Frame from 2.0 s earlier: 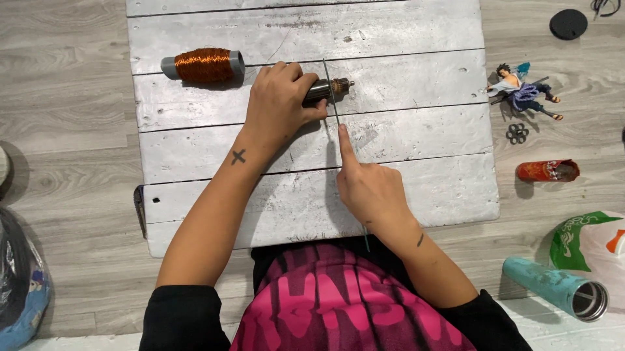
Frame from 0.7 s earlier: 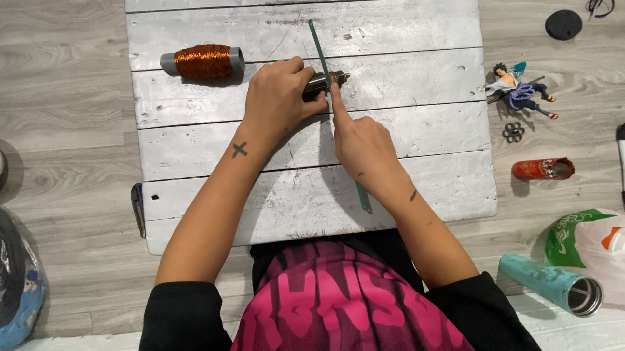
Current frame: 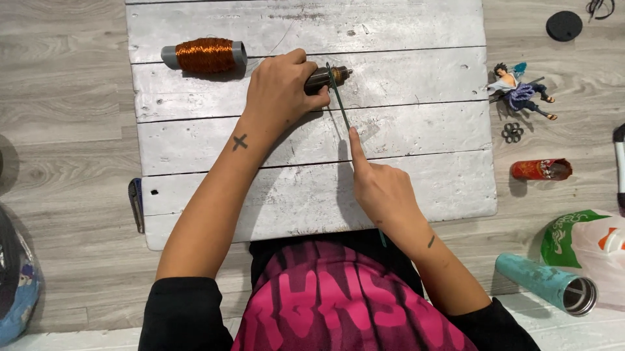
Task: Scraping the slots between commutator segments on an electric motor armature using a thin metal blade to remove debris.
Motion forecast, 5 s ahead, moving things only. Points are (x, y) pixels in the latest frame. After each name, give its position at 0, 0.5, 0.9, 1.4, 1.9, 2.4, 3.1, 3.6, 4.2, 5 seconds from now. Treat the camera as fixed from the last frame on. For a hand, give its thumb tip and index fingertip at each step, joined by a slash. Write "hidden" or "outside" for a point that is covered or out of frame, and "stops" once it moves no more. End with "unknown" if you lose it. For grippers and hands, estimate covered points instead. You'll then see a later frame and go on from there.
green hacksaw blade: (355, 151) (341, 119) (340, 116) (354, 154) (346, 130) (361, 148) (410, 148) (417, 155) (415, 129) (386, 120)
electric motor armature: (313, 79) (313, 80) (313, 80) (311, 80) (312, 79) (320, 81) (343, 86) (347, 86) (321, 86) (295, 79)
left hand: (323, 85)/(309, 79) (322, 87)/(304, 81) (323, 85)/(304, 81) (323, 87)/(310, 78) (323, 85)/(310, 78) (328, 84)/(349, 47) (342, 83)/(359, 61) (343, 85)/(362, 61) (315, 84)/(328, 61) (300, 90)/(308, 55)
right hand: (369, 179)/(353, 131) (349, 140)/(339, 94) (344, 137)/(338, 93) (367, 186)/(353, 140) (357, 157)/(342, 106) (462, 149)/(473, 110) (475, 117)/(469, 98) (450, 102)/(453, 85) (427, 137)/(442, 116) (405, 215)/(405, 190)

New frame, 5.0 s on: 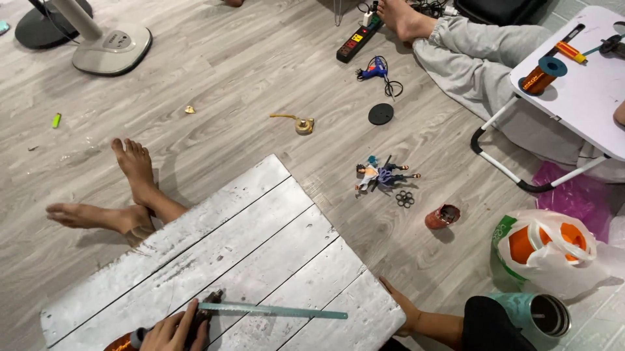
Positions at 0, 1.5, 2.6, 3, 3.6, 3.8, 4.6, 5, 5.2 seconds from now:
green hacksaw blade: (273, 310) (263, 340) (236, 331) (216, 328) (209, 333) (204, 330) (185, 316) (203, 329) (215, 341)
electric motor armature: (195, 320) (195, 343) (187, 325) (185, 326) stops
left hand: (204, 323)/(196, 297) outside (202, 323)/(183, 316) (202, 322)/(185, 313) (199, 325)/(182, 314) stops
right hand: (362, 345)/(349, 319) outside outside/(272, 334) outside/(222, 327) outside/(213, 328) outside/(210, 327) (217, 345)/(194, 310) outside/(212, 329) outside/(224, 342)

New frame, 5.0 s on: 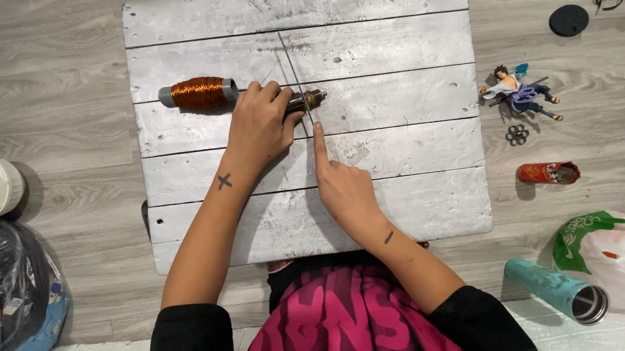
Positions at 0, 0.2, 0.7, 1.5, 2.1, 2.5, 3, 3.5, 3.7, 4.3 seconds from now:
green hacksaw blade: (311, 121) (318, 141) (320, 143) (316, 126) (321, 118) (326, 88) (309, 96) (324, 91) (327, 88) (328, 101)
electric motor armature: (290, 103) (290, 104) (289, 105) (289, 103) (297, 82) (308, 48) (304, 62) (311, 52) (311, 48) (307, 67)
black smartphone: hidden hidden hidden hidden hidden outside outside outside outside (478, 71)
left hand: (301, 112)/(290, 95) (301, 113)/(290, 95) (298, 113)/(288, 96) (298, 112)/(288, 93) (304, 95)/(316, 71) (310, 66)/(321, 39) (302, 80)/(312, 64) (304, 69)/(320, 50) (301, 64)/(319, 50) (309, 84)/(321, 63)
right hand: (331, 175)/(319, 128) (336, 195)/(324, 147) (339, 193)/(325, 145) (332, 169)/(316, 120) (399, 90)/(398, 61) outside outside (501, 7)/outside (504, 3)/outside (496, 91)/(485, 58)

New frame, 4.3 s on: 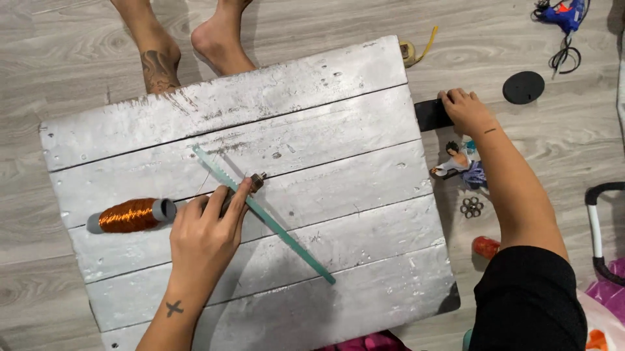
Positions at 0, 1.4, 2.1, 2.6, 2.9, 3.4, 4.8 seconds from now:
green hacksaw blade: (264, 214) (264, 285) (250, 262) (268, 282) (264, 285) (256, 264) (260, 262)
electric motor armature: (229, 197) (227, 231) (229, 226) (228, 226) (228, 227) (229, 228) (230, 234)
left hand: (240, 200)/(248, 181) (239, 244)/(225, 220) (239, 237)/(224, 219) (238, 237)/(225, 220) (238, 238)/(224, 219) (239, 240)/(224, 221) (240, 242)/(227, 224)
right hand: (457, 126)/(443, 94) (281, 327)/(270, 283) (272, 297)/(258, 257) (285, 321)/(273, 278) (284, 328)/(271, 287) (277, 302)/(265, 261) (277, 300)/(265, 262)

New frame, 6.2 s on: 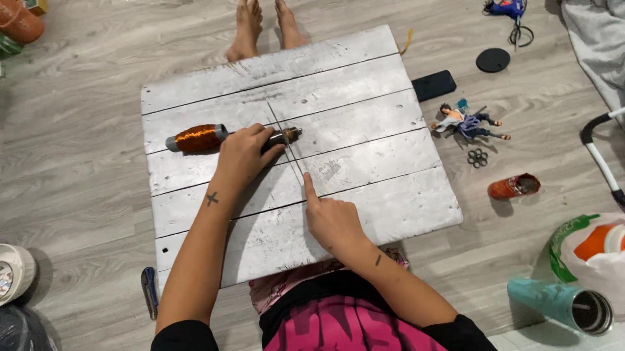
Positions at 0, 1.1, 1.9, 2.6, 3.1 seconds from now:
green hacksaw blade: (306, 177) (299, 174) (287, 150) (297, 170) (295, 165)
right hand: (316, 213)/(310, 178) (307, 204)/(303, 171) (299, 181)/(292, 148) (311, 207)/(301, 171) (307, 198)/(300, 165)

